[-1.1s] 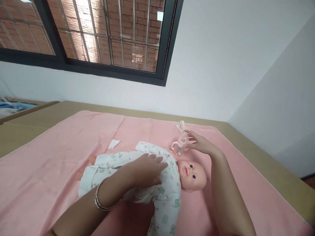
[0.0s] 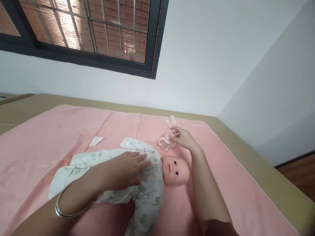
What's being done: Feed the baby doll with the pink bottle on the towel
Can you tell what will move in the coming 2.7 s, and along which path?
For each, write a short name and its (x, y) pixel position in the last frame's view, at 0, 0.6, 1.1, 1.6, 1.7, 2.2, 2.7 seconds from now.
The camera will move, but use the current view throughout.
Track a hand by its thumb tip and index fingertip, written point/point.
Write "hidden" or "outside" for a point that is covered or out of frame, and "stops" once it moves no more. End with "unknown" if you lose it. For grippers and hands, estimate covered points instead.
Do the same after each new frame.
clear bottle cap: (171, 135) (174, 131) (180, 140) (179, 145) stops
left hand: (138, 182)/(151, 166) (138, 181)/(151, 165) (138, 181)/(152, 165) (139, 181)/(151, 165) (138, 181)/(151, 165) (138, 182)/(149, 169) (152, 166)/(152, 157)
right hand: (172, 138)/(170, 129) (174, 135)/(173, 126) (181, 143)/(181, 137) (180, 147)/(181, 143) (181, 147)/(181, 143) (179, 145)/(183, 138) (187, 166)/(179, 163)

